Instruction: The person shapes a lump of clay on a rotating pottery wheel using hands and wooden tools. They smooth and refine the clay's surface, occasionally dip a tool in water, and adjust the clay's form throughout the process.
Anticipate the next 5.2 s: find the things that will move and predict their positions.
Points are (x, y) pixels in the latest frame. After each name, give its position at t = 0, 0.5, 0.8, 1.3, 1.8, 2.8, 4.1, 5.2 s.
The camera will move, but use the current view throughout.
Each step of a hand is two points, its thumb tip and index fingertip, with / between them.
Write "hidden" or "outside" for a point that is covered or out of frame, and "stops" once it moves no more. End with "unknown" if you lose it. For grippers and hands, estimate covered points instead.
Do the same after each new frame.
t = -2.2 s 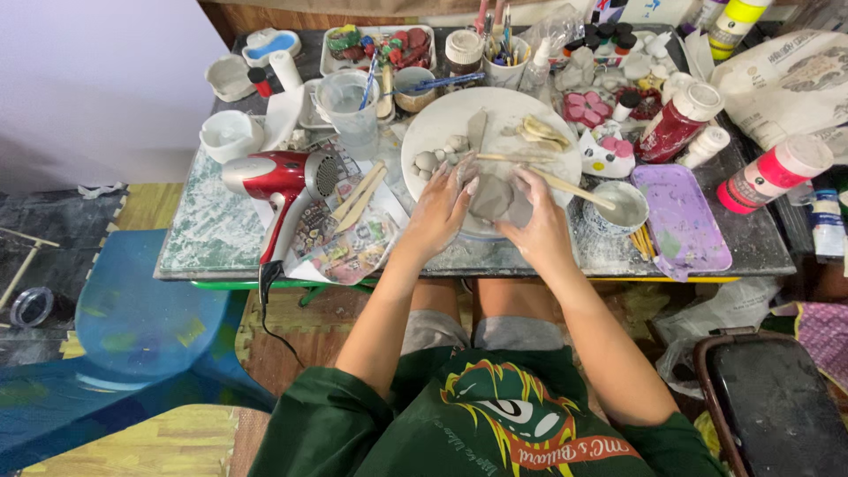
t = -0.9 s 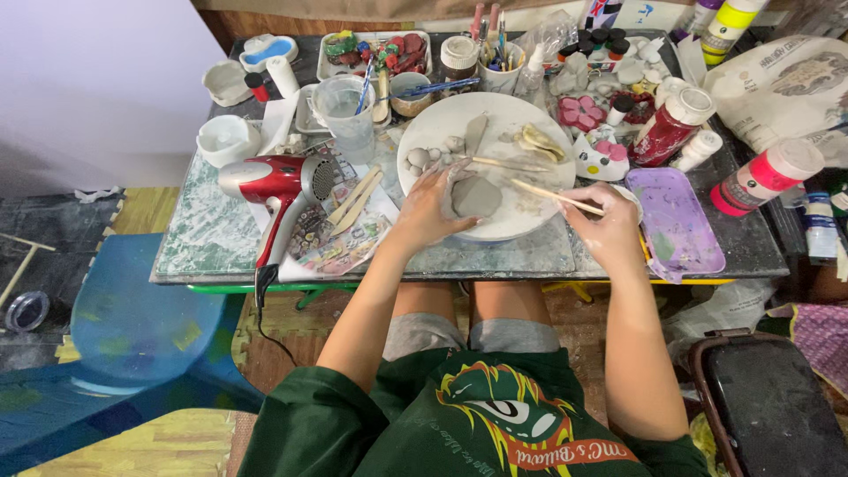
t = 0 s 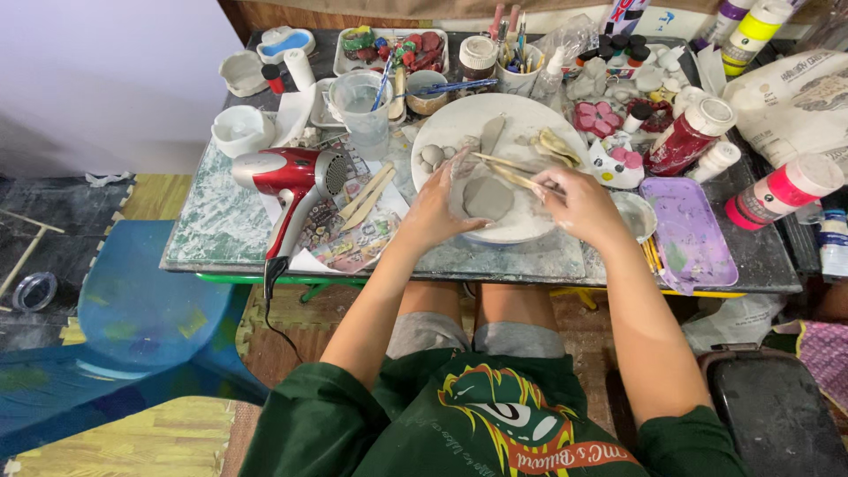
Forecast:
wooden modeling knife: (527, 183) (509, 179) (509, 172) (528, 163) (522, 158) (553, 174) (512, 211) (544, 204)
left hand: (488, 225)/(464, 145) (481, 226)/(468, 154) (481, 227)/(473, 163) (466, 198)/(444, 171) (466, 199)/(459, 175) (474, 213)/(478, 171) (461, 186)/(464, 152) (492, 228)/(487, 162)
right hand: (539, 193)/(536, 184) (519, 187)/(509, 180) (514, 182)/(511, 174) (527, 183)/(528, 198) (505, 187)/(532, 193) (568, 187)/(552, 184) (530, 215)/(529, 210) (547, 216)/(547, 194)

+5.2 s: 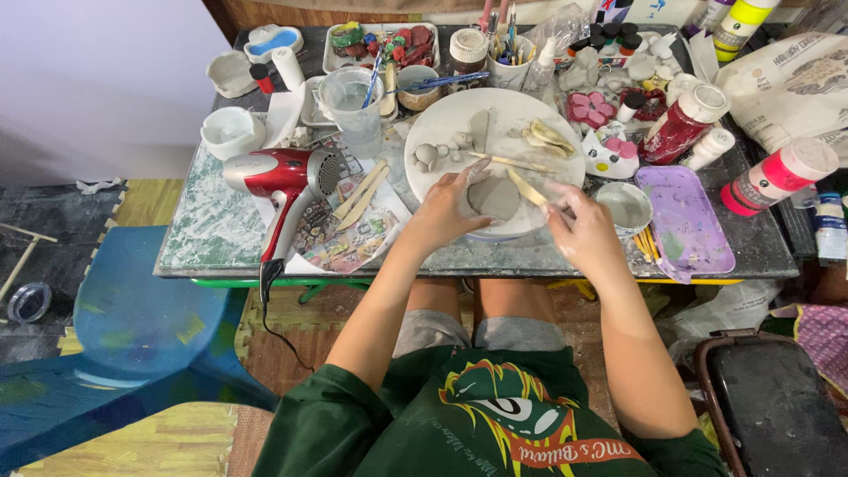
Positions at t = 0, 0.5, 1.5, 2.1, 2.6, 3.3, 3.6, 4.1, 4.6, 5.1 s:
flat round gray clay piece: (494, 197) (500, 197) (499, 199) (499, 199) (487, 198) (480, 200) (480, 203) (475, 203) (493, 203) (493, 203)
wooden modeling knife: (541, 200) (552, 193) (532, 189) (542, 181) (522, 197) (516, 201) (521, 194) (508, 213) (532, 206) (507, 227)
left hand: (490, 225)/(483, 158) (497, 224)/(487, 165) (494, 221)/(478, 171) (507, 229)/(472, 171) (493, 223)/(464, 165) (477, 201)/(467, 175) (464, 185)/(463, 167) (450, 198)/(450, 164) (458, 209)/(400, 197) (463, 211)/(416, 193)
right hand: (544, 212)/(544, 190) (561, 201)/(554, 185) (550, 202)/(536, 186) (555, 195)/(547, 180) (541, 213)/(532, 197) (529, 215)/(520, 199) (532, 206)/(526, 195) (525, 216)/(525, 216) (544, 215)/(550, 226) (531, 229)/(538, 232)

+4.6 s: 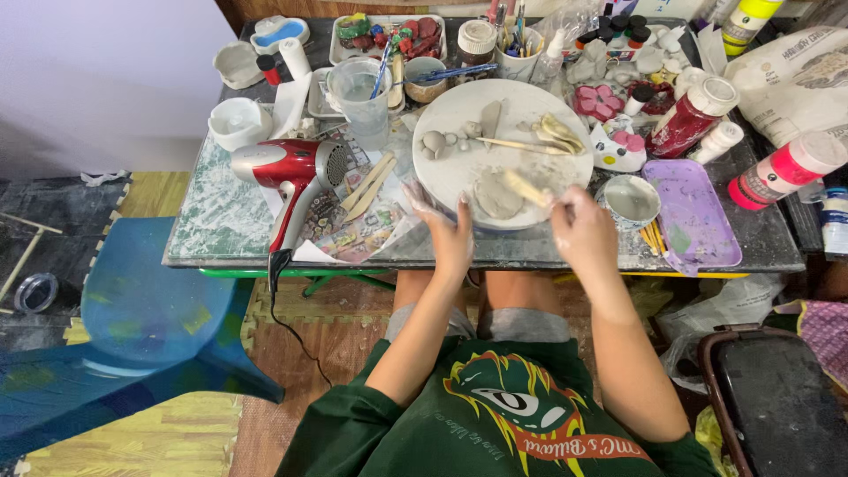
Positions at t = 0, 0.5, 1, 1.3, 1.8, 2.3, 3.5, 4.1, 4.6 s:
wooden modeling knife: (538, 196) (515, 214) (566, 148) stops
yellow sponge: (560, 134) (560, 134) (560, 134) (559, 121) (560, 122) (588, 110) (570, 180) (550, 175) (562, 160)
left hand: (464, 200)/(406, 188) (470, 201)/(422, 184) (467, 201)/(433, 172) (476, 196)/(452, 159) (498, 217)/(487, 160) (500, 213)/(487, 164) (521, 198)/(516, 181) (526, 216)/(517, 182) (494, 217)/(457, 140)
right hand: (550, 205)/(556, 217) (538, 219)/(544, 222) (569, 142)/(581, 122) (563, 132)/(560, 115) (573, 135)/(571, 114) (598, 116)/(603, 101) (553, 198)/(550, 175) (538, 212)/(539, 187) (545, 199)/(555, 168)

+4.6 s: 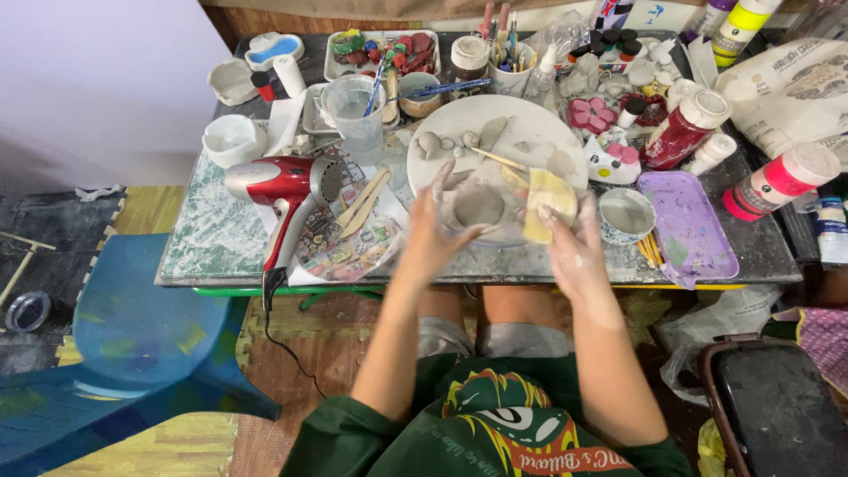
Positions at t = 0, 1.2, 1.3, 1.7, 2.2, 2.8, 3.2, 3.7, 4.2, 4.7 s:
yellow sponge: (549, 205) (497, 227) (506, 206) (514, 206) (512, 190) (496, 221) hidden hidden hidden hidden
left hand: (489, 235)/(450, 160) (471, 244)/(446, 161) (473, 243)/(447, 161) (472, 243)/(448, 161) (473, 243)/(439, 157) (473, 242)/(436, 157) (473, 243)/(438, 157) (472, 245)/(444, 161) (473, 244)/(433, 159) (473, 244)/(431, 159)
right hand: (540, 217)/(549, 186) (511, 228)/(488, 225) (523, 215)/(500, 210) (530, 215)/(508, 212) (529, 202)/(499, 188) (506, 233)/(477, 225) (504, 230)/(472, 223) (516, 234)/(479, 228) stops

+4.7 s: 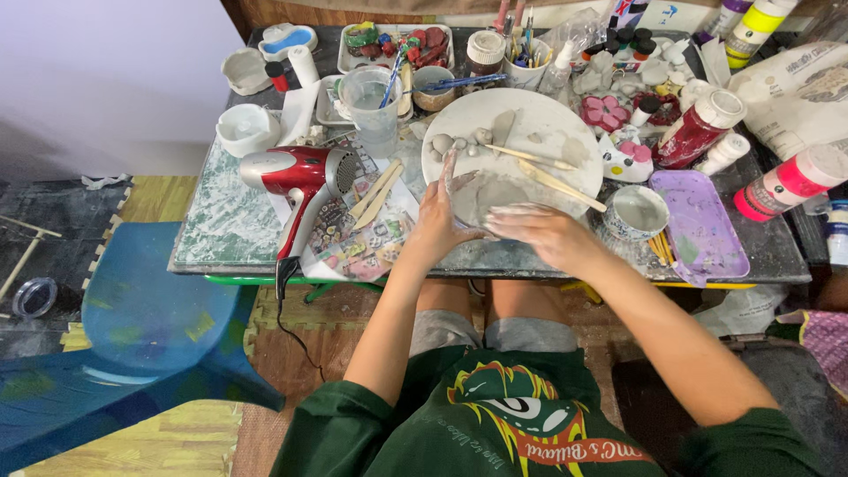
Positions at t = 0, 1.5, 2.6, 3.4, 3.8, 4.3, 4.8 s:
yellow sponge: hidden (519, 214) (529, 192) (501, 202) (496, 210) (512, 193) hidden
right hand: (531, 229)/(495, 224) (548, 225)/(515, 219) (526, 204)/(519, 184) (510, 208)/(494, 200) (504, 213)/(491, 206) (526, 210)/(508, 200) (503, 170)/(498, 172)

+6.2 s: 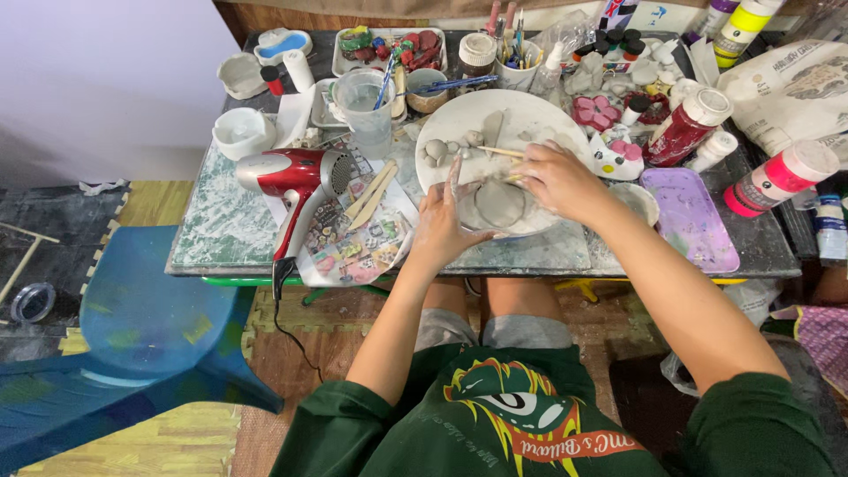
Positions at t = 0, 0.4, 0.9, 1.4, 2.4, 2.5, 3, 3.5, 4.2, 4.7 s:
yellow sponge: (518, 178) (538, 224) (540, 236) (548, 178) (552, 196) (552, 197) (503, 190) (498, 194) hidden hidden
left hand: (493, 238)/(452, 156) (512, 241)/(472, 172) (505, 256)/(474, 174) (484, 208)/(464, 152) (485, 228)/(491, 172) (483, 232)/(490, 179) (460, 215)/(433, 163) (460, 210)/(435, 163) (447, 205)/(413, 171) (458, 203)/(431, 165)
right hand: (525, 183)/(513, 174) (539, 233)/(539, 225) (540, 232)/(542, 220) (545, 188)/(541, 175) (556, 193)/(555, 177) (555, 194)/(555, 178) (512, 199)/(498, 192) (509, 201)/(494, 195) (485, 192)/(479, 187) (513, 248)/(501, 233)

